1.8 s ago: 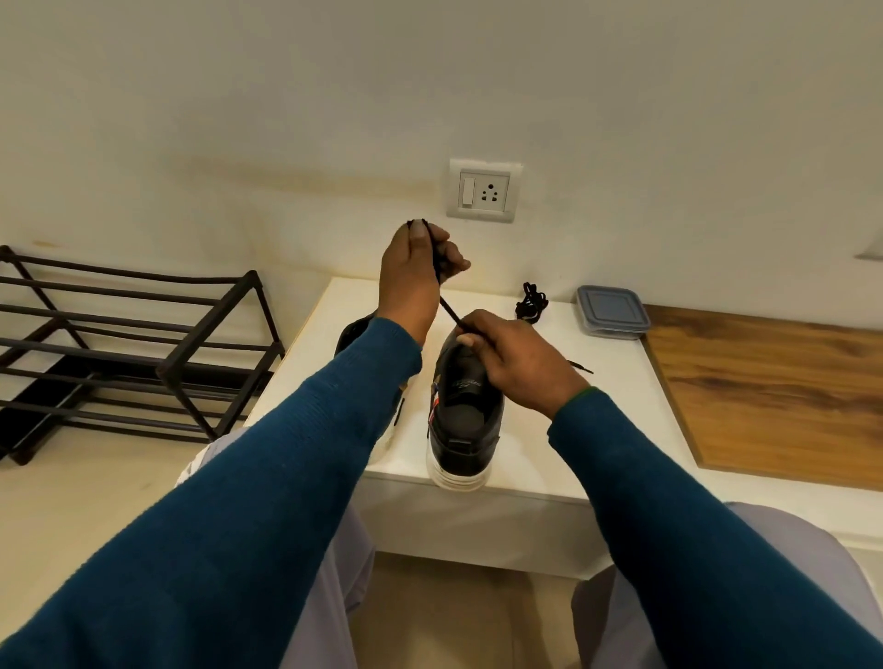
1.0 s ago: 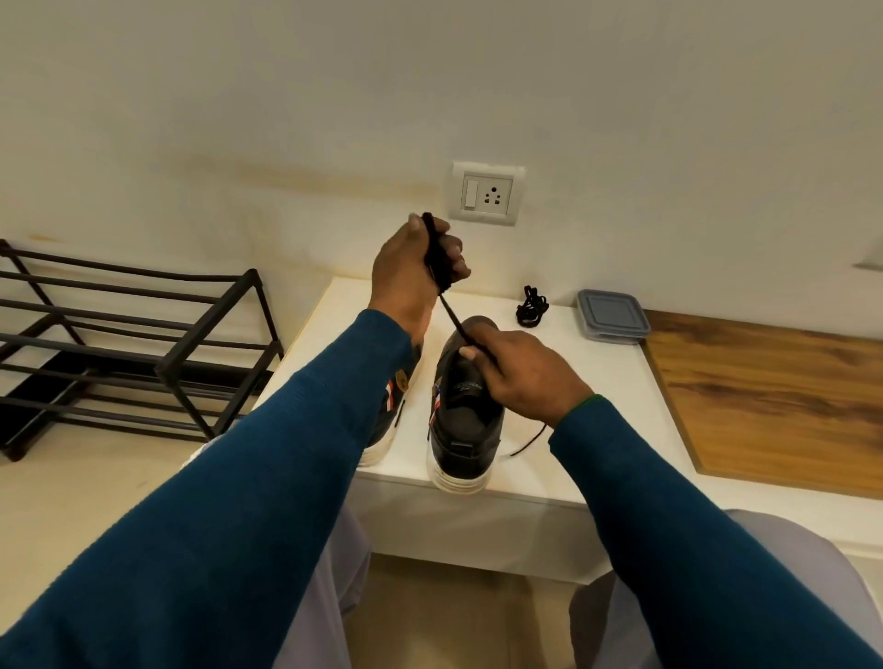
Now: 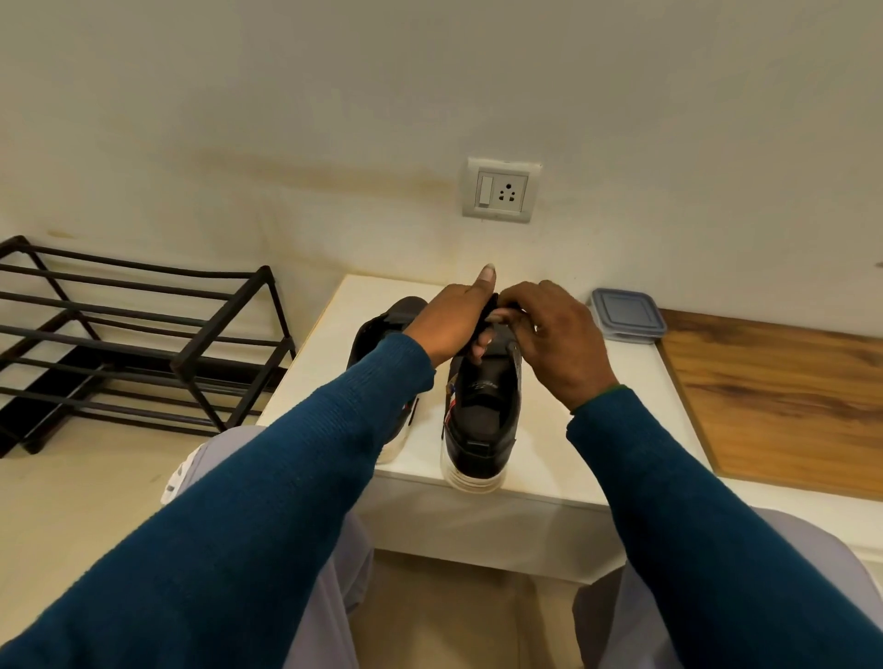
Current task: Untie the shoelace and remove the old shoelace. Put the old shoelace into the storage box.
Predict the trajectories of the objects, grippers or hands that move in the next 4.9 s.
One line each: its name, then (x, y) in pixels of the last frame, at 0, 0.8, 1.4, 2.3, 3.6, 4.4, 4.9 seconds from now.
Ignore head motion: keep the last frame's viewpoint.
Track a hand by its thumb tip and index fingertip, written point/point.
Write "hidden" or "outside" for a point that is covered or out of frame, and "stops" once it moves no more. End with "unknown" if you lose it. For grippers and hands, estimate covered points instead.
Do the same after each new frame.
clear plastic storage box: (628, 323) (628, 323) (628, 323) (628, 323) (619, 400) (621, 415) (634, 418)
gray box lid: (629, 312) (629, 312) (629, 312) (629, 312) (621, 382) (627, 400) (641, 424)
left hand: (492, 268)/(494, 328) (480, 261)/(478, 307) (474, 284)/(482, 303) (461, 294)/(474, 306) (579, 440)/(576, 413) (573, 433)/(577, 434) unknown
right hand: (507, 311)/(502, 305) (487, 307)/(485, 290) (502, 290)/(501, 283) (511, 283)/(511, 289) (592, 404)/(599, 412) (600, 429)/(591, 410) unknown

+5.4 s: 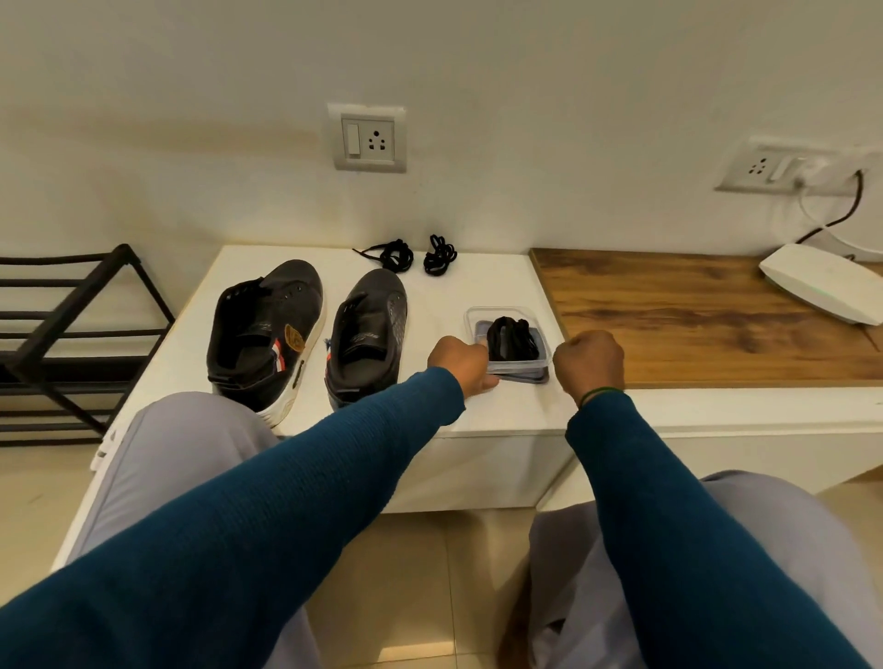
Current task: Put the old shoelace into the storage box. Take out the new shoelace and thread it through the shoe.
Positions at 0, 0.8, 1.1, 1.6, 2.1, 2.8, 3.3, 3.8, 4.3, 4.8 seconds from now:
clear plastic storage box: (506, 345) (508, 344) (510, 343) (519, 344) (494, 322) stops
new black shoelace: (523, 339) (508, 326) (530, 292) (510, 190) (454, 219) (360, 324) (382, 321) (389, 321) (387, 323) (382, 316)
left hand: (488, 354)/(480, 360) (489, 352)/(483, 366) (489, 349)/(486, 358) (499, 347)/(488, 345) (434, 283)/(424, 259) (406, 287)/(384, 244) (362, 296)/(371, 286) (362, 292)/(369, 301) (373, 301)/(384, 300) (366, 291)/(371, 300)
right hand: (565, 355)/(563, 362) (540, 342)/(547, 337) (561, 306)/(562, 311) (541, 216)/(538, 209) (487, 252)/(487, 250) (395, 258)/(392, 250) (421, 285)/(412, 291) (400, 299)/(397, 302) (392, 303)/(392, 293) (372, 283)/(380, 298)

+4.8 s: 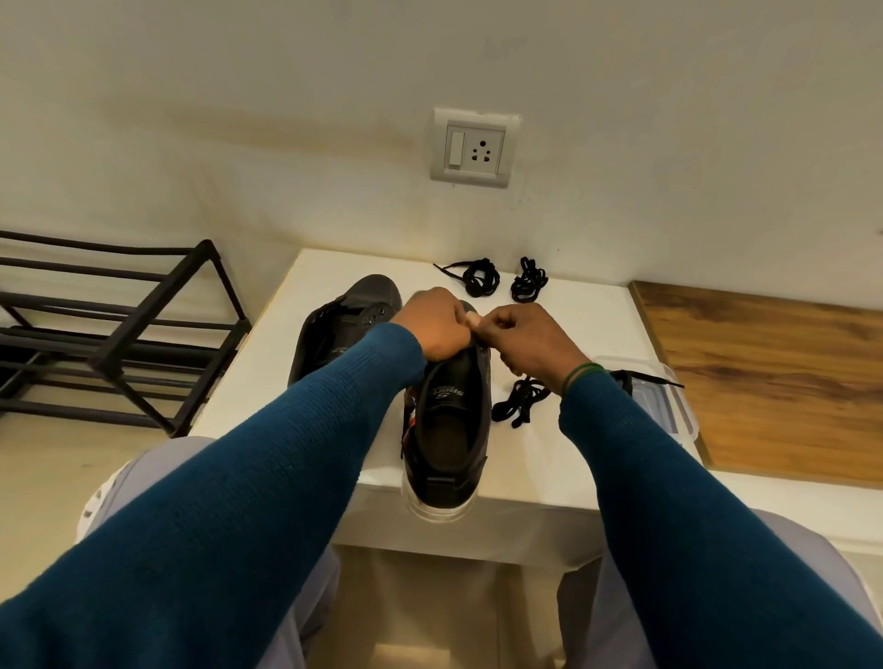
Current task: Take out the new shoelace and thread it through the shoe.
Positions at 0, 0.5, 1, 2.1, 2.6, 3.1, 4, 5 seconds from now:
new black shoelace: (520, 399) (515, 391) (501, 394) (505, 392) (503, 398) (506, 399) (524, 389) (525, 277)
left hand: (458, 325)/(464, 336) (448, 291)/(448, 297) (412, 324)/(405, 336) (399, 267)/(410, 279) (433, 296)/(420, 315) (423, 319)/(408, 322) (417, 339)/(419, 330) (424, 279)/(427, 292)
right hand: (469, 319)/(474, 335) (457, 292)/(452, 285) (441, 330)/(439, 331) (430, 315)/(423, 320) (434, 328)/(425, 333) (436, 330)/(423, 335) (517, 375)/(522, 360) (547, 275)/(530, 262)

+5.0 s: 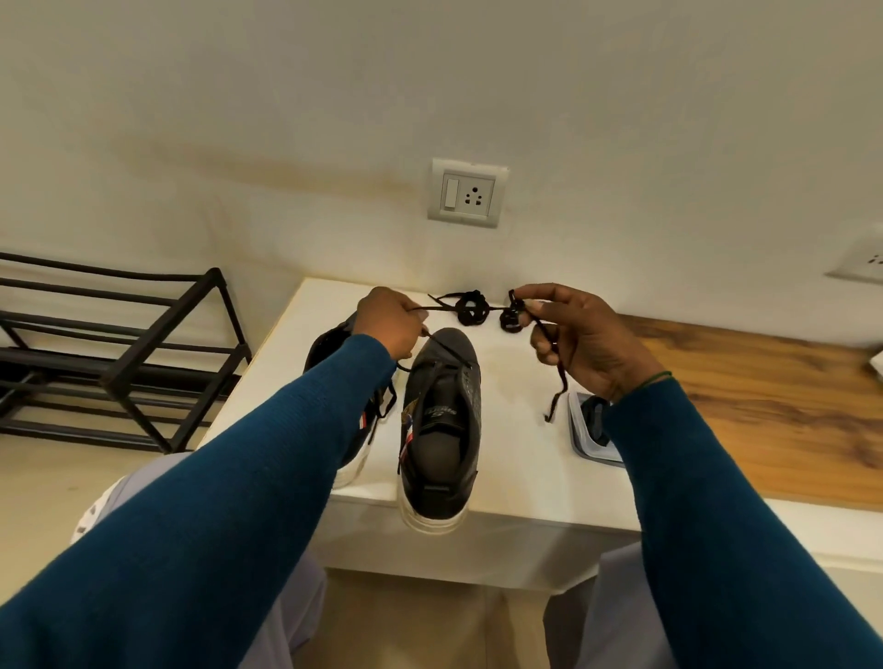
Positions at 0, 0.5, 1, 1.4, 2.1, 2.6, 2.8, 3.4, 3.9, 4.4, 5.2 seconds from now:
new black shoelace: (512, 309) (539, 291) (524, 322) (534, 302) (491, 392) (481, 379) (481, 380) (477, 377) (523, 280) (492, 65) (495, 72)
left hand: (421, 309)/(424, 321) (452, 308)/(450, 288) (513, 342)/(499, 322) (486, 318)/(489, 331) (463, 322)/(461, 329) (375, 307)/(398, 289) (365, 308)/(390, 281) (347, 253)/(369, 255) (466, 107)/(473, 108) outside outside
right hand: (531, 308)/(516, 296) (550, 299)/(548, 282) (536, 300)/(540, 277) (589, 301)/(590, 274) (457, 321)/(449, 315) (491, 329)/(481, 330) (483, 321)/(482, 315) (475, 316)/(468, 318) (516, 123)/(509, 122) outside outside

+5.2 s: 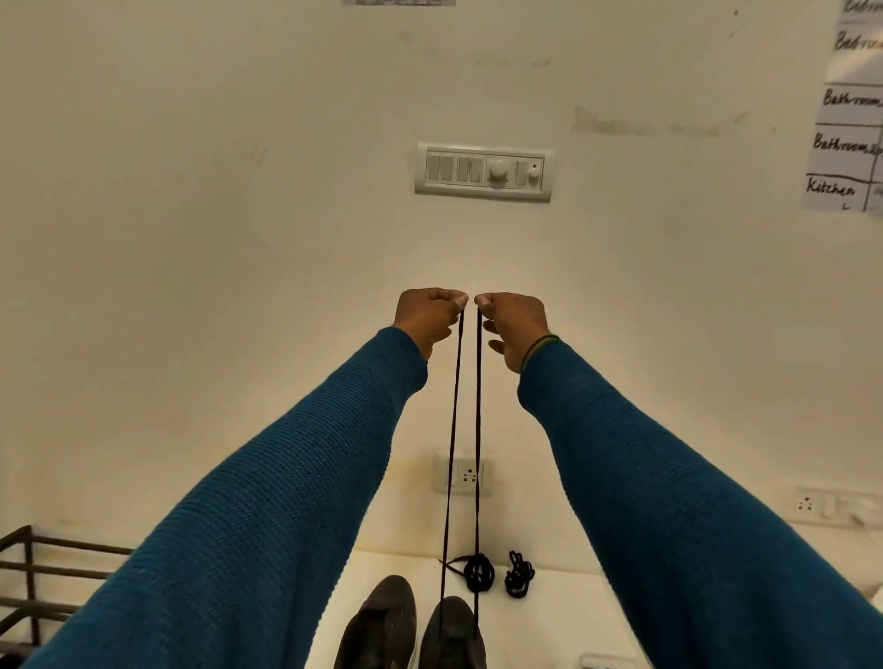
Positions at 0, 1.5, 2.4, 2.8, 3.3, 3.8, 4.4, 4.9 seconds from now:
new black shoelace: (468, 448) (487, 591) outside outside outside (498, 641) (501, 644) (495, 636)
left hand: (463, 300)/(465, 299) (425, 436)/(434, 439) (452, 627)/(457, 620) (461, 641)/(469, 625) (471, 649)/(477, 626) (472, 657)/(481, 635) (464, 641)/(477, 636) (457, 639)/(476, 634)
right hand: (481, 302)/(475, 299) (498, 465)/(494, 466) (459, 652)/outside (491, 659)/(474, 659) (498, 660)/(477, 655) (521, 602)/(512, 593) (553, 563)/(544, 563) (505, 597)/(497, 612)

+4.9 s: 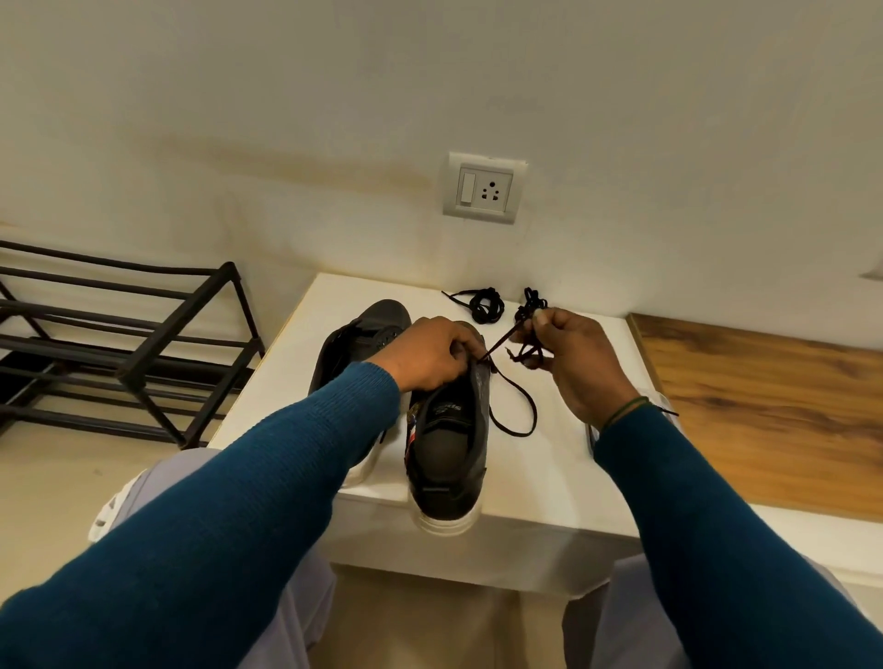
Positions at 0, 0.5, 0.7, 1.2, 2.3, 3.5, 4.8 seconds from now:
new black shoelace: (509, 359) (519, 447) (519, 455) (517, 441) (505, 434) (505, 431) (512, 438)
left hand: (461, 359)/(483, 356) (464, 360)/(483, 358) (464, 359)/(481, 356) (449, 362)/(443, 371) (418, 363)/(425, 375) (418, 286)/(427, 291) (429, 351)/(429, 335)
right hand: (527, 322)/(515, 336) (504, 434)/(513, 431) (500, 412)/(510, 405) (519, 371)/(517, 374) (450, 364)/(446, 370) (438, 352)/(439, 354) (480, 361)/(483, 367)

